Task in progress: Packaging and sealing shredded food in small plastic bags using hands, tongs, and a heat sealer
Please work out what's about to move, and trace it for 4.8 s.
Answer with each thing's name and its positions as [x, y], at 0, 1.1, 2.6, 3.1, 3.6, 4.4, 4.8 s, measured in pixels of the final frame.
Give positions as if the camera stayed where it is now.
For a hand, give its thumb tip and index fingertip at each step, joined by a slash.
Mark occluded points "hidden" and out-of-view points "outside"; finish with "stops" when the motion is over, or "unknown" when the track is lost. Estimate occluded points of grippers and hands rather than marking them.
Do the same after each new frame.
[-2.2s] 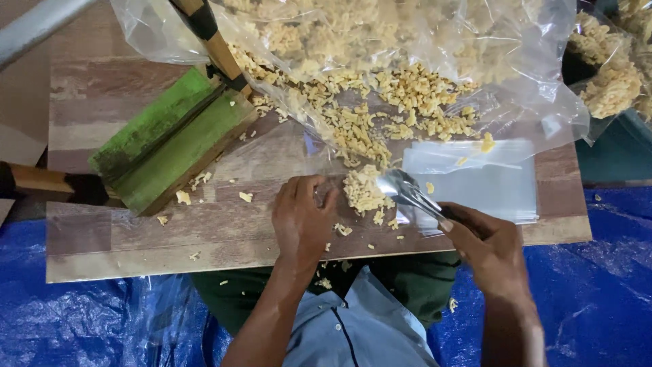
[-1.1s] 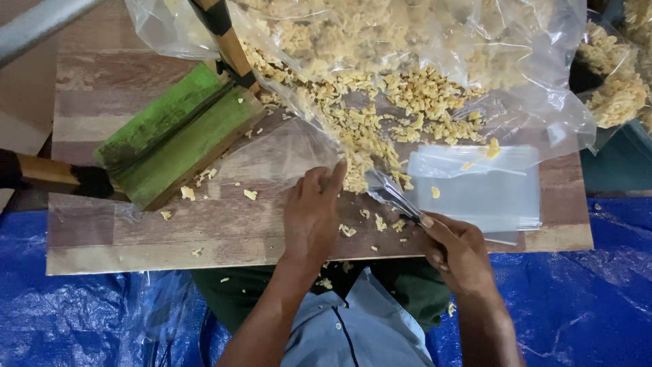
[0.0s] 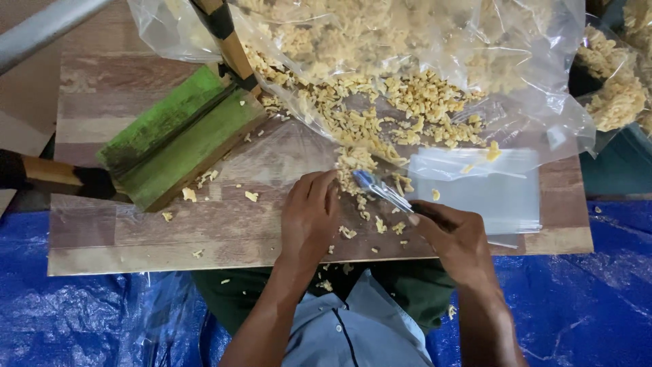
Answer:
metal tongs with black grips: [399, 202] [399, 225] [382, 215] [383, 215] [390, 216] [383, 220] [375, 211]
small clear plastic bag: [308, 158] [309, 170] [304, 184] [303, 184] [298, 184] [315, 170] [312, 165]
clump of yellow shredded food: [354, 168] [350, 179] [334, 182] [328, 185] [341, 184] [337, 185] [333, 180]
left hand: [335, 187]/[336, 171] [335, 200]/[334, 172] [324, 207]/[322, 198] [332, 206]/[332, 201] [308, 196]/[303, 194] [338, 209]/[331, 214] [361, 222]/[359, 219]
right hand: [413, 215]/[415, 203] [408, 247]/[408, 220] [394, 233]/[394, 210] [395, 232]/[393, 203] [404, 233]/[404, 208] [400, 238]/[395, 217] [393, 227]/[393, 207]

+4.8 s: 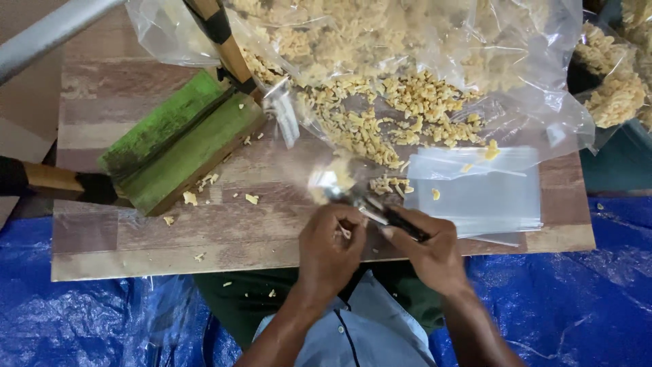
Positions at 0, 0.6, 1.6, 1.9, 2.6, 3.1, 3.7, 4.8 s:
metal tongs with black grips: [375, 209] [381, 197] [395, 202] [392, 205] [388, 218] [392, 217] [397, 210] [419, 203]
small clear plastic bag: [311, 163] [286, 223] [239, 237] [217, 230] [295, 198] [309, 202] [311, 189] [321, 158]
clump of yellow shredded food: [332, 178] [342, 166] [358, 164] [354, 169] [349, 180] [354, 178] [365, 172] [392, 165]
left hand: [360, 219]/[358, 216] [315, 227]/[284, 210] [273, 272]/[277, 254] [255, 256]/[249, 233] [306, 187]/[305, 199] [317, 194]/[313, 201] [313, 190]/[313, 191] [357, 190]/[349, 188]
right hand: [393, 224]/[392, 205] [398, 213]/[397, 197] [408, 229]/[409, 203] [406, 232]/[405, 206] [404, 245]/[403, 217] [408, 245]/[408, 213] [412, 239]/[411, 210] [433, 233]/[436, 204]

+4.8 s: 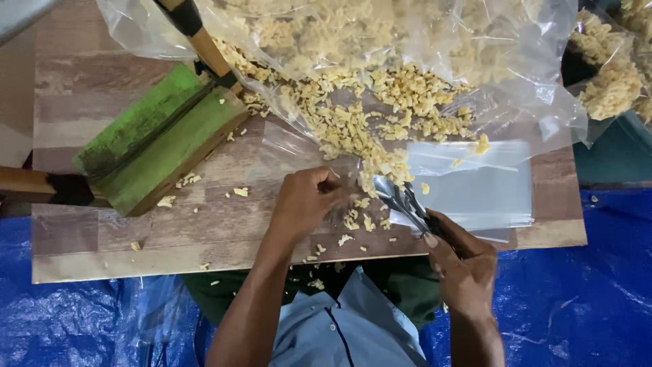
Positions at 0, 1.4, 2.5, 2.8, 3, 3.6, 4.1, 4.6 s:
metal tongs with black grips: [413, 209] [418, 238] [417, 222] [423, 230] [425, 239] [413, 227] [380, 210] [356, 222]
small clear plastic bag: [311, 163] [334, 185] [346, 185] [346, 189] [345, 192] [341, 197] [336, 183] [296, 197]
clump of yellow shredded food: [384, 169] [378, 192] [386, 185] [386, 189] [381, 196] [366, 193] [340, 181] [300, 193]
left hand: [348, 196]/[341, 194] [357, 200]/[354, 192] [358, 201]/[362, 186] [360, 196]/[360, 186] [361, 200]/[357, 189] [361, 223]/[364, 212] [392, 249]/[396, 242] [293, 203]/[281, 191]
right hand: [427, 241]/[430, 210] [429, 268]/[436, 236] [437, 252]/[436, 227] [434, 258]/[442, 227] [434, 266]/[442, 230] [431, 251]/[425, 222] [407, 238]/[400, 214] [377, 239]/[373, 215]

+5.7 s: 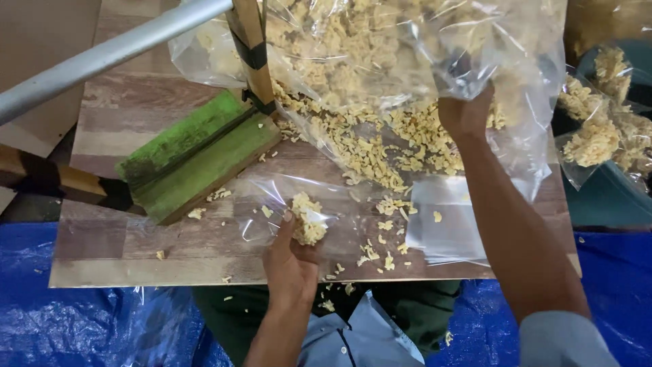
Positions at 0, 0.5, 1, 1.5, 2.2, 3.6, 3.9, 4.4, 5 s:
metal tongs with black grips: [456, 63] [427, 85] [480, 197] [440, 179] [459, 204] [483, 202] [453, 150] [471, 190] [427, 216]
small clear plastic bag: [301, 214] [302, 220] [306, 222] [313, 211] [320, 192] [330, 197] [324, 194] [325, 190] [338, 193]
clump of yellow shredded food: [307, 219] [311, 228] [312, 228] [316, 213] [326, 193] [324, 194] [314, 192] stops
clump of yellow shredded food: hidden hidden hidden [395, 168] [399, 181] [359, 204] [350, 200] stops
clump of yellow shredded food: hidden hidden hidden hidden hidden hidden [416, 139] [411, 162] [389, 192]
left hand: [286, 219]/[299, 210] [291, 228]/[302, 222] [292, 230]/[299, 223] [294, 216]/[304, 207] [310, 199]/[315, 188] [310, 205]/[315, 202] [298, 202]/[310, 197] [294, 195]/[306, 187] [309, 201]/[313, 200]
right hand: [457, 66]/[456, 58] [454, 89]/[451, 100] [488, 211]/[504, 175] [467, 206]/[451, 180] [483, 224]/[478, 199] [505, 231]/[510, 180] [468, 169]/[467, 133] [494, 206]/[493, 184] [452, 229]/[446, 210]

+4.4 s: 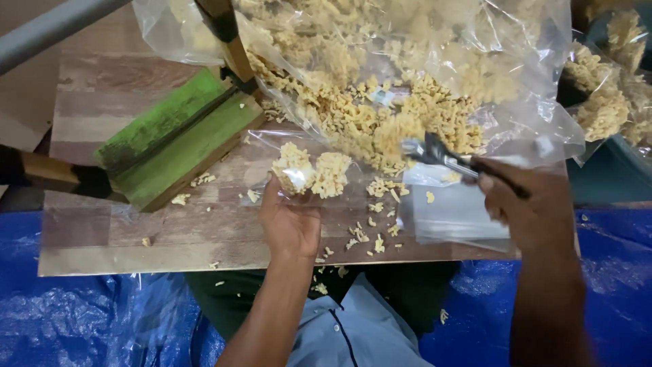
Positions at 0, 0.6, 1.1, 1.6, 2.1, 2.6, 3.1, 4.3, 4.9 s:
metal tongs with black grips: [461, 165] [413, 194] [384, 194] [415, 194] [400, 192] [382, 191] [451, 166] [397, 133] [422, 126]
small clear plastic bag: [306, 170] [322, 173] [312, 170] [313, 170] [311, 172] [315, 171] [305, 170] [309, 171] [301, 161]
clump of yellow shredded food: [292, 167] [297, 167] [281, 167] [280, 164] [279, 162] [289, 159] [270, 163] [275, 166] [275, 159]
clump of yellow shredded food: [330, 174] [334, 176] [316, 172] [312, 173] [313, 174] [324, 174] [303, 168] [309, 169] [302, 157]
clump of yellow shredded food: [396, 138] [373, 170] [354, 171] [366, 164] [350, 182] [335, 176] hidden hidden hidden
left hand: [273, 177]/[286, 168] [291, 182]/[296, 181] [326, 186]/[329, 189] [300, 179]/[310, 176] [290, 178]/[297, 174] [308, 175]/[308, 193] [290, 178]/[296, 181] [290, 185]/[297, 179] [276, 166]/[293, 162]
right hand: [484, 182]/[483, 158] [439, 207]/[434, 188] [409, 206]/[405, 188] [433, 210]/[432, 184] [430, 200]/[423, 183] [404, 202]/[400, 186] [456, 191]/[473, 155] [405, 150]/[413, 130] [435, 150]/[442, 121]

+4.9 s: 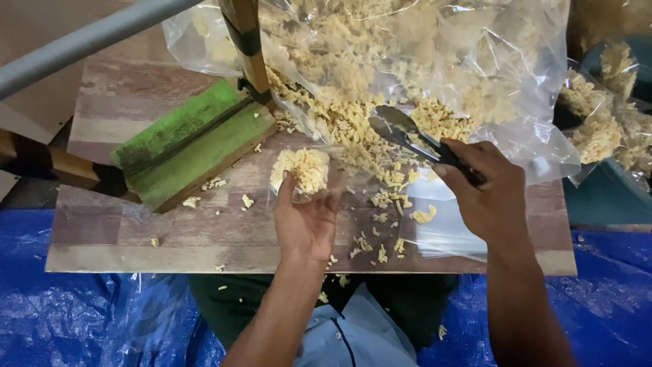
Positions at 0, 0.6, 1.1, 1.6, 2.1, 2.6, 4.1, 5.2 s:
metal tongs with black grips: [426, 145] [393, 151] [403, 158] [378, 135] [383, 137] [402, 139] [399, 148] [399, 148]
small clear plastic bag: [311, 173] [320, 169] [300, 178] [301, 185] [302, 181] [315, 167] [331, 208] [317, 209]
clump of yellow shredded food: [286, 170] [303, 166] [272, 175] [275, 181] [276, 178] [293, 167] [321, 212] [313, 216]
clump of yellow shredded food: [312, 170] [324, 167] [298, 175] [302, 182] [303, 178] [313, 166] [338, 209] [322, 205]
left hand: [287, 177]/[302, 175] [295, 176]/[317, 173] [272, 185]/[287, 177] [273, 189]/[291, 179] [278, 186]/[295, 175] [285, 178]/[316, 176] [301, 203]/[334, 208] [292, 215]/[285, 208]
right hand: [437, 167]/[444, 141] [408, 188]/[420, 140] [411, 178]/[422, 156] [390, 153]/[397, 132] [397, 149]/[402, 131] [419, 170]/[426, 134] [355, 203]/[352, 201] [344, 189]/[350, 185]

